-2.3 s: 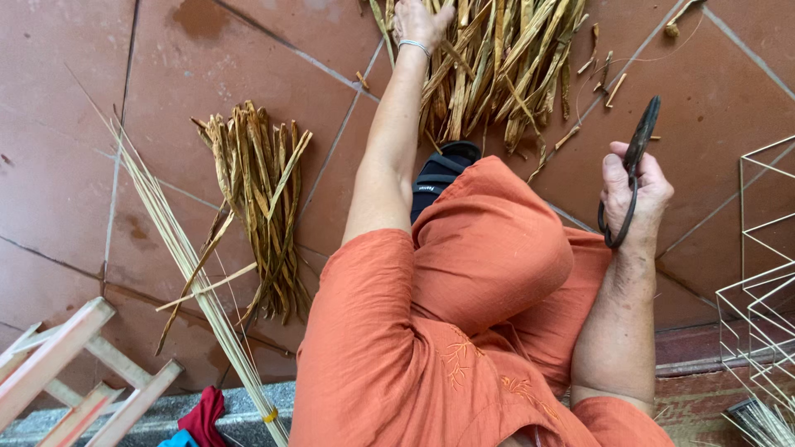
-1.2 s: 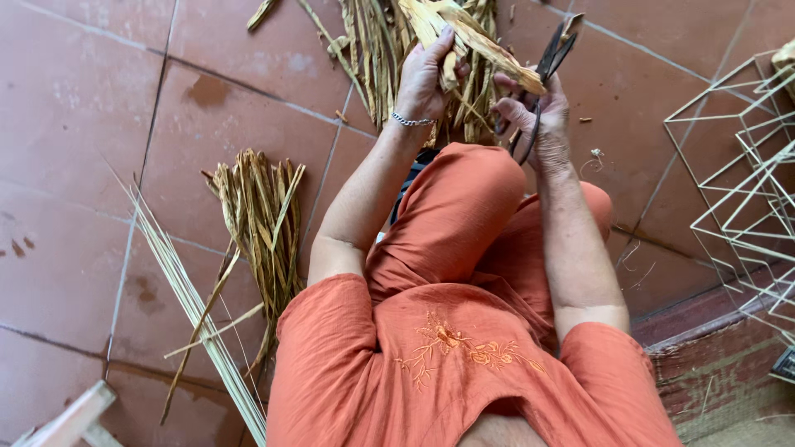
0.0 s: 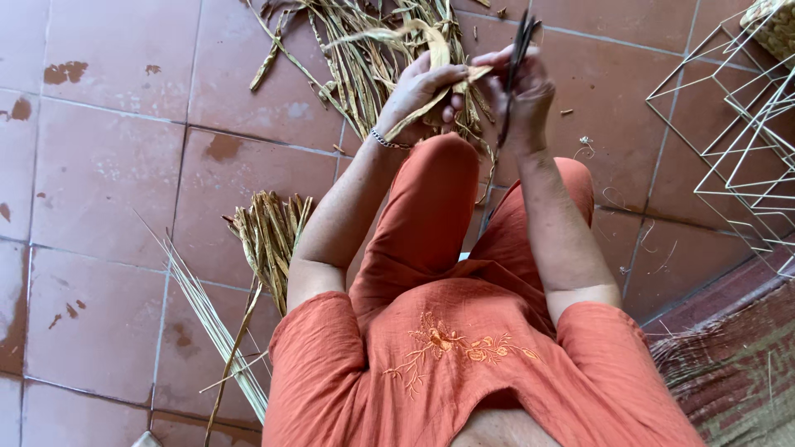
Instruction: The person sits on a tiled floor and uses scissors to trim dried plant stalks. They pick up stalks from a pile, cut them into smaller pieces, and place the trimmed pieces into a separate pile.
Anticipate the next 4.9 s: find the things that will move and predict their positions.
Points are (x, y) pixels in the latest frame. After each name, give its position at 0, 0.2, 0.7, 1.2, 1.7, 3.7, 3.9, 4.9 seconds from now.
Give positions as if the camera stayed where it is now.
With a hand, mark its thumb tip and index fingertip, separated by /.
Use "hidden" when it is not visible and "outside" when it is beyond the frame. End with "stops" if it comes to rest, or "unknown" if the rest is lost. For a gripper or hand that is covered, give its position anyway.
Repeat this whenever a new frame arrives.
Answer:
black metal scissors: (512, 77) (505, 83) (501, 86) (502, 92) (520, 82) (621, 49) (596, 53) (528, 60)
bunch of long dried stalks: (435, 62) (448, 82) (471, 97) (473, 85) (481, 84) (575, 65) (556, 47) (480, 71)
left hand: (459, 68)/(457, 65) (465, 62)/(476, 74) (469, 59)/(462, 61) (475, 38)/(499, 74) (492, 96)/(463, 27) outside outside unknown
right hand: (484, 70)/(500, 56) (477, 79)/(496, 69) (474, 85)/(491, 68) (479, 80)/(499, 71) (486, 79)/(504, 66) (592, 16)/(616, 7) (562, 27)/(594, 16) (501, 50)/(510, 36)

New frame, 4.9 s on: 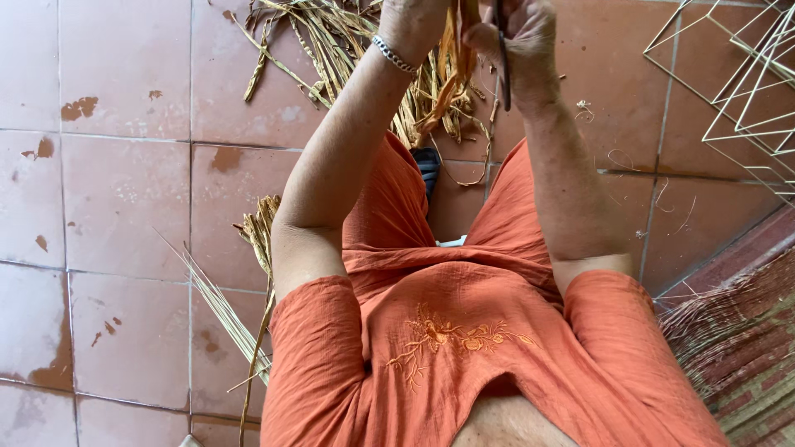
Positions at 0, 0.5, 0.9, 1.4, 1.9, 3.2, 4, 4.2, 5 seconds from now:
black metal scissors: (502, 37) (489, 53) (503, 60) (461, 96) (459, 93) (525, 93) (491, 101) (494, 105) (517, 113)
bunch of long dried stalks: (455, 56) (449, 38) (388, 41) (328, 148) (341, 154) (419, 67) (423, 74) (420, 75) (369, 73)
right hand: (472, 32)/(481, 16) (466, 70)/(468, 47) (478, 72)/(478, 60) (440, 110)/(439, 96) (440, 99)/(443, 81) (542, 87)/(497, 99) (501, 95)/(465, 104) (508, 96)/(468, 110) (529, 100)/(488, 105)

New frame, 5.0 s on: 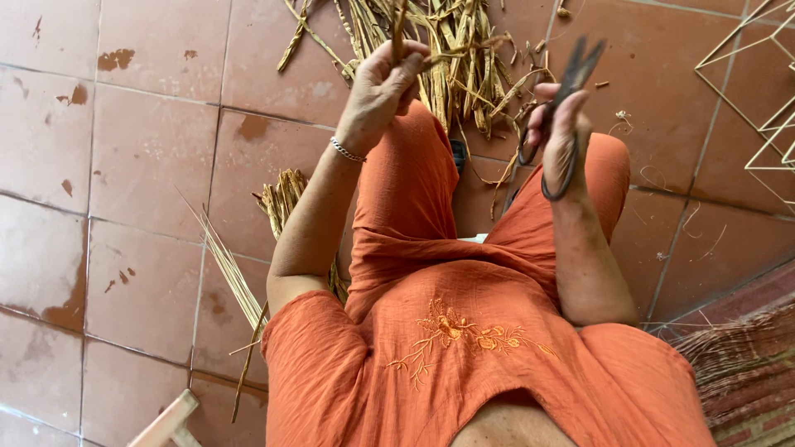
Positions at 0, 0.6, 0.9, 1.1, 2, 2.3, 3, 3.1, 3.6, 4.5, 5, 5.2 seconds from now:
black metal scissors: (559, 109) (484, 126) (482, 128) (477, 124) (504, 103) (502, 103) (600, 96) (608, 101) (595, 114) (586, 96) (563, 95) (565, 94)
bunch of long dried stalks: (407, 52) (417, 56) (413, 62) (412, 60) (403, 66) (405, 66) (287, 174) (266, 205) (327, 264) hidden hidden hidden
left hand: (416, 57)/(427, 53) (433, 78)/(432, 51) (423, 68)/(428, 61) (425, 67)/(430, 61) (411, 76)/(418, 72) (415, 77)/(420, 72) (237, 174)/(236, 173) (209, 221)/(215, 218) (304, 326)/(306, 319) (392, 144)/(391, 145) (377, 112)/(368, 109) (348, 104)/(345, 107)
right hand: (575, 96)/(528, 98) (461, 127)/(472, 101) (459, 129)/(472, 100) (454, 128)/(471, 99) (522, 93)/(483, 102) (521, 95)/(485, 110) (637, 75)/(588, 95) (626, 69)/(589, 80) (590, 70)/(575, 77) (565, 96)/(570, 101) (540, 97)/(550, 92) (544, 95)/(553, 92)

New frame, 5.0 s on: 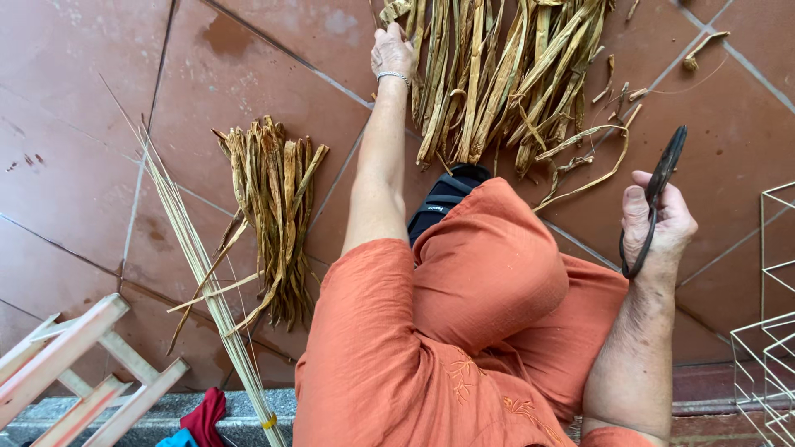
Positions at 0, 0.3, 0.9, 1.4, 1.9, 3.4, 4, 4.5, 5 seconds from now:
black metal scissors: (653, 196) (656, 195) (645, 191) (644, 186) (638, 181) (687, 251) (746, 263) (721, 237) (719, 247)
bunch of dried stalks: (395, 12) (382, 25) (386, 40) (392, 42) (399, 44) (590, 99) (674, 148) (662, 146) (623, 218)
left hand: (406, 38)/(397, 29) (372, 6)/(367, 7) (397, 69)/(395, 68) outside/(407, 3) (409, 77)/(411, 73) (575, 49)/(625, 71) (652, 148)/(663, 155) (655, 158)/(651, 166) (635, 249)/(717, 255)
right hand: (629, 186)/(639, 176) (634, 185)/(641, 176) (619, 183)/(633, 177) (617, 180)/(634, 169) (612, 173)/(627, 168) (662, 262)/(668, 211) (708, 233)/(755, 233) (669, 214)/(723, 218) (662, 246)/(706, 224)

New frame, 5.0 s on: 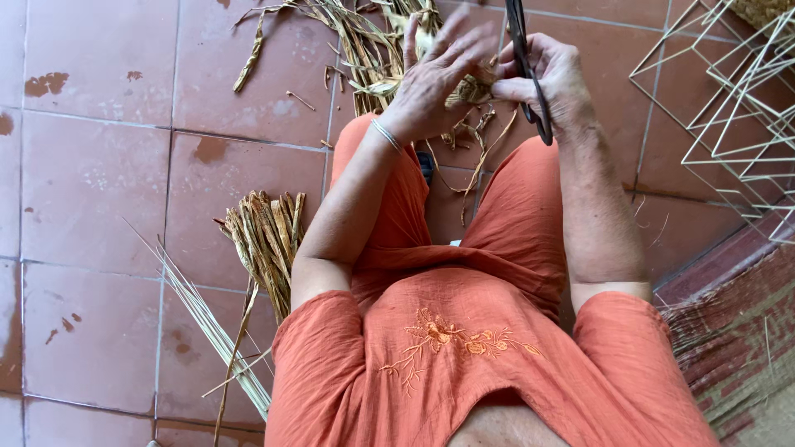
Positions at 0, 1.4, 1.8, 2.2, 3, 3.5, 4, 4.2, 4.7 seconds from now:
black metal scissors: (523, 62) (531, 57) (530, 55) (528, 61) (553, 57) (510, 83) (500, 86) stops
bunch of dried stalks: (462, 84) (467, 81) (467, 80) (471, 77) (464, 70) (447, 59) stops
left hand: (477, 94)/(488, 46) (475, 67)/(480, 54) (464, 57)/(476, 65) (467, 57)/(488, 47) (481, 72)/(481, 69) (455, 44)/(462, 44) (465, 56)/(469, 58) stops
right hand: (495, 85)/(506, 55) (496, 67)/(510, 40) (494, 63)/(514, 35) (493, 62)/(515, 39) (516, 52)/(540, 38) (501, 77)/(493, 58) (499, 78)/(481, 79) (497, 73)/(484, 89) (502, 74)/(485, 76)

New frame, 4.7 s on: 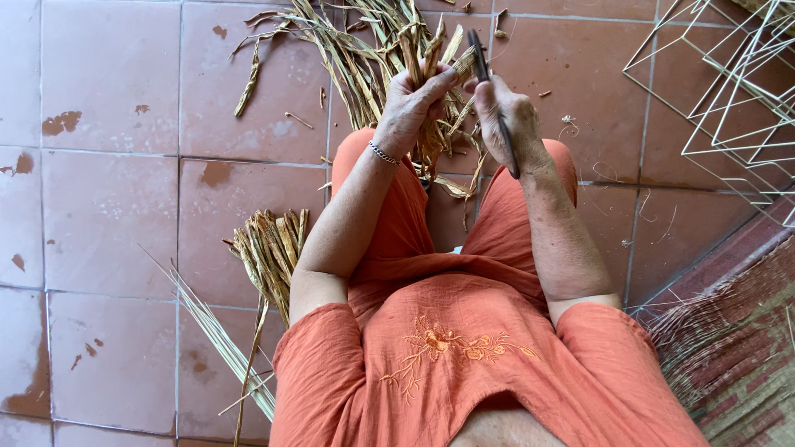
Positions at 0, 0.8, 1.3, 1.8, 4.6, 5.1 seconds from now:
black metal scissors: (489, 97) (490, 103) (509, 76) (528, 65) (501, 76) (422, 73)
bunch of dried stalks: (432, 75) (443, 79) (455, 80) (464, 80) hidden hidden
left hand: (447, 73)/(452, 74) (457, 84)/(463, 88) (469, 93)/(472, 91) (469, 101)/(463, 49) unknown
right hand: (486, 87)/(473, 88) (469, 105)/(486, 80) (476, 69)/(493, 44) (498, 50)/(510, 31) (471, 74)/(485, 68) (398, 84)/(412, 58)

